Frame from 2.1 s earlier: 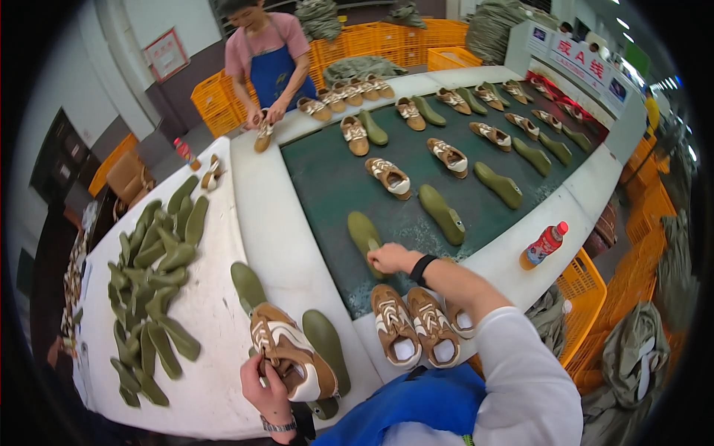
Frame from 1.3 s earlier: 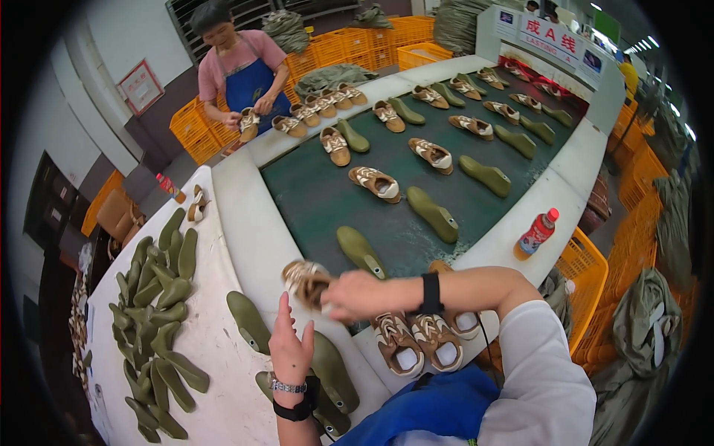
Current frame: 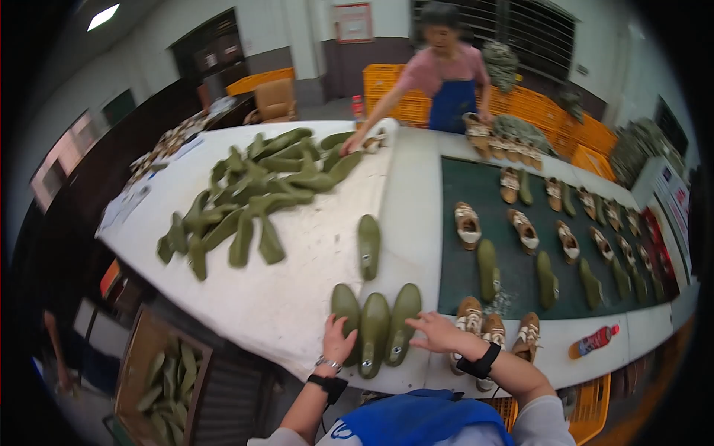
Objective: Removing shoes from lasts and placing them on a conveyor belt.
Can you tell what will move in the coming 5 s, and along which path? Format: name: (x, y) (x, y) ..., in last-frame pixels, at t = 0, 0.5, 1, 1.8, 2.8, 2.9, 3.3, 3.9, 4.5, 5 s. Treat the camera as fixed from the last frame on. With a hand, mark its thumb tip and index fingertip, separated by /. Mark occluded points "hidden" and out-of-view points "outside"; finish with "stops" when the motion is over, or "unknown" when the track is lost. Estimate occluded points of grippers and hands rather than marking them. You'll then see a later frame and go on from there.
green shoe last: (368, 246) (368, 246) (368, 246) (368, 246) (368, 246) (368, 246) (368, 246) (368, 246) (420, 253) (431, 250)
green shoe last: (270, 241) (270, 241) (270, 241) (270, 241) (270, 241) (270, 241) (270, 241) (301, 236) (394, 245) (398, 245)
green shoe last: (241, 240) (241, 240) (241, 240) (241, 240) (241, 240) (241, 240) (241, 240) (241, 240) (241, 240) (255, 236)
green shoe last: (404, 321) (412, 319) (410, 323) hidden hidden hidden (428, 331) (434, 338) stops
green shoe last: (374, 332) (384, 331) (379, 333) hidden hidden hidden (398, 340) stops
green shoe last: (345, 314) (353, 314) (351, 317) hidden hidden hidden (369, 326) stops
left hand: (357, 333)/(346, 318) (366, 338)/(366, 325) (367, 345)/(363, 331) (397, 332)/(375, 302) (393, 379)/(380, 330) (385, 381)/(374, 338) (353, 352)/(370, 326) (314, 248)/(302, 220) (392, 260)/(393, 240) (257, 248)/(248, 238)
right hand: (415, 344)/(410, 324) (385, 340)/(394, 326) (375, 357)/(391, 333) (368, 378)/(343, 367) (401, 366)/(388, 335) (397, 369)/(382, 337) (388, 368)/(395, 344) (392, 276)/(409, 261) (420, 274)/(438, 265) (393, 268)/(420, 262)

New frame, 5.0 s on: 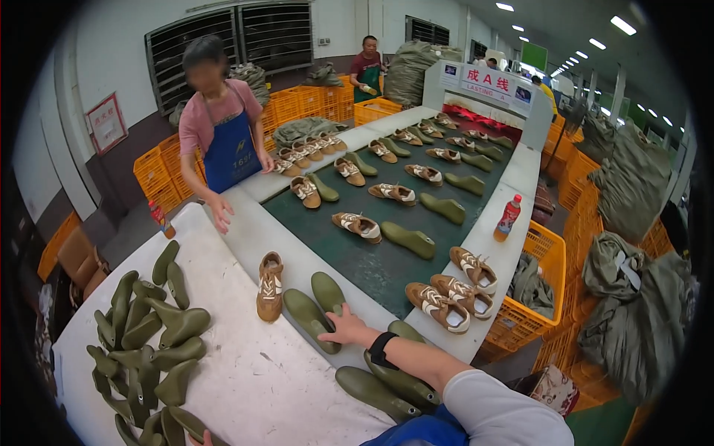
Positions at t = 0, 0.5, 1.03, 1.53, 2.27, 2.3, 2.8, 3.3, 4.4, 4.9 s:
green shoe last: (195, 426) (272, 379) (298, 363) (297, 368) hidden hidden hidden (282, 371) hidden hidden
yellow drink bottle with white cap: hidden (409, 182) (409, 182) (409, 182) (385, 174) (386, 173) (454, 138) (574, 232) (545, 245) (542, 246)
left hand: (208, 433)/(189, 430) (283, 385)/(252, 368) (298, 372)/(285, 358) (294, 376)/(274, 377) (311, 396)/(282, 388) (311, 395)/(282, 388) (304, 390)/(274, 378) (288, 384)/(265, 375) (489, 251)/(483, 234) (500, 247)/(494, 238)
right hand: (320, 338)/(329, 312) (342, 341)/(340, 317) (454, 305)/(452, 298) (437, 212)/(435, 210) (364, 194)/(359, 189) (366, 192)/(361, 187) (461, 129)/(464, 127) (574, 244)/(557, 237) (536, 256)/(529, 261) (518, 251)/(519, 244)

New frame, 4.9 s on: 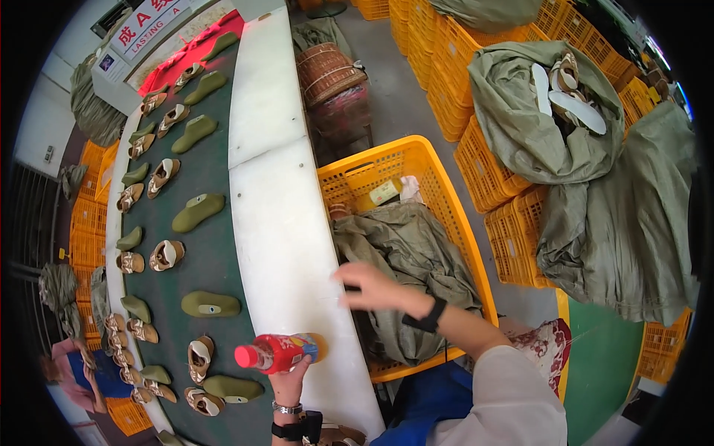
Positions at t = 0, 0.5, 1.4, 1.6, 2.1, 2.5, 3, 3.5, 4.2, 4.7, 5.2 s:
green shoe last: outside outside outside outside outside (243, 444) (243, 435) stops
drink bottle with red label and cap: (280, 352) (384, 220) hidden hidden hidden hidden hidden hidden hidden hidden hidden
brown and white sneaker: outside outside outside outside outside outside outside outside (220, 436) (214, 429) (214, 429)
left hand: (310, 357)/(291, 341) (353, 374)/(336, 348) outside outside outside outside outside outside outside outside outside
right hand: (344, 301)/(337, 274) (377, 230)/(373, 233) (295, 423)/(283, 417) outside outside outside/(265, 445) outside outside (242, 439)/(231, 439) outside outside

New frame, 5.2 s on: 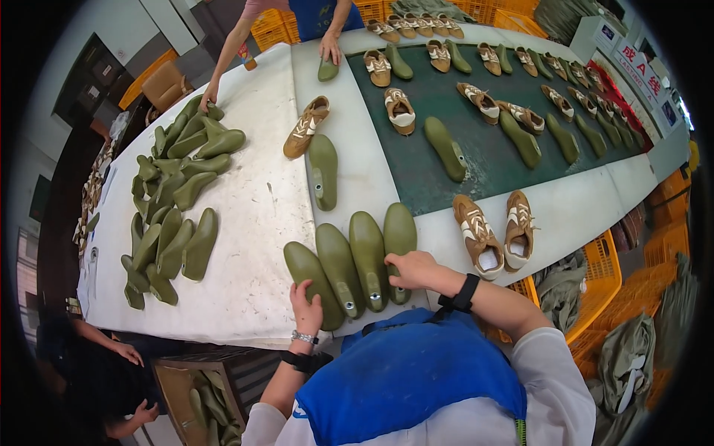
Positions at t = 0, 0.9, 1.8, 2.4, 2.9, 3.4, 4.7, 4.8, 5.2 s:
green shoe last: (311, 283) (338, 283) stops
green shoe last: (399, 245) (424, 233) (430, 259) stops
brown and white sneaker: (306, 126) (306, 126) (386, 182) (417, 206) (418, 201) (427, 204) (392, 182) (395, 180) (421, 190)
left hand: (317, 297)/(309, 280) (348, 164)/(334, 150) (318, 185)/(338, 180) (421, 218)/(415, 189) (398, 204)/(393, 182) (409, 219)/(424, 213) (375, 181)/(370, 159) (379, 183)/(376, 158) (361, 245)/(357, 204)
right hand: (392, 279)/(391, 263) (416, 274)/(415, 258) (445, 149)/(419, 163) (433, 213)/(445, 187) (437, 221)/(425, 212) (447, 216)/(453, 202) (407, 253)/(410, 235) (410, 253)/(413, 234) (429, 216)/(432, 196)

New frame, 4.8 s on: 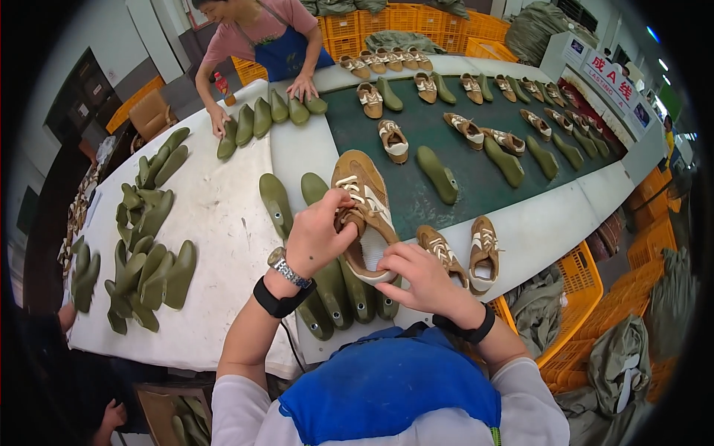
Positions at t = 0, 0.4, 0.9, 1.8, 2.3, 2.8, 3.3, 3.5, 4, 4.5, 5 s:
green shoe last: (387, 302) (387, 302) (387, 240) (369, 187) (376, 191) (397, 187) stops
brown and white sneaker: (365, 215) (391, 223) (286, 257) (287, 251) (295, 247) (316, 232) (358, 170) (354, 161) (344, 149) (357, 146) (357, 146)
brown and white sneaker: (483, 254) (483, 254) (483, 254) (483, 254) (483, 254) (483, 254) (483, 254) (483, 254) (483, 254) (483, 254) (539, 183)
left hand: (347, 220)/(343, 195) (334, 280)/(329, 240) (287, 274)/(289, 260) (287, 269)/(289, 257) (295, 265)/(296, 254) (310, 253)/(312, 239) (325, 309)/(313, 285) (327, 308)/(314, 286) (330, 315)/(314, 293) (329, 302)/(315, 283) (311, 304)/(302, 287)
right hand: (381, 285)/(382, 267) (399, 249)/(401, 229) (362, 294)/(360, 278) (375, 207)/(372, 205) (382, 218)/(377, 214) (333, 284)/(328, 266) (360, 191)/(362, 178) (351, 171)/(351, 161) (350, 167)/(345, 155) (472, 292)/(479, 275) (532, 205)/(535, 201)

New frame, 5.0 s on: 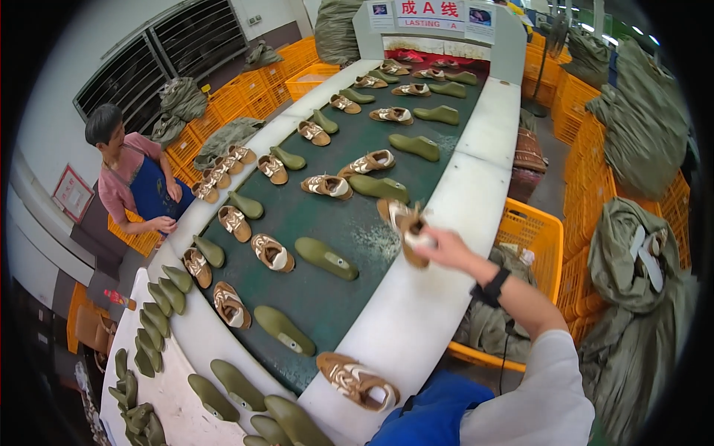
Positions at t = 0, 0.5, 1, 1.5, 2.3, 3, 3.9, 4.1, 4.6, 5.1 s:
green shoe last: (257, 442) (257, 442) (257, 442) (257, 442) (257, 442) (257, 442) (257, 442) (257, 442) (280, 445) (297, 435)
brown and white sneaker: (405, 229) (361, 153) (392, 138) (383, 144) (327, 379) outside (272, 436) (321, 414) stops
brown and white sneaker: (368, 163) (353, 149) (358, 142) (358, 142) (358, 142) (358, 142) (358, 142) (358, 142) (358, 142) hidden
left hand: outside/(276, 445) outside outside outside (355, 377)/(329, 369) (283, 445)/(258, 445) (290, 439)/(292, 434) (313, 435)/(298, 419) (294, 445)/(277, 440) outside
right hand: (414, 253)/(418, 239) (351, 150)/(360, 150) (398, 133)/(406, 138) (388, 149)/(395, 147) (382, 407)/(387, 396) (303, 438)/(282, 439) (310, 405)/(296, 403) (337, 398)/(323, 395) (361, 389)/(340, 373) (316, 435)/(298, 414)

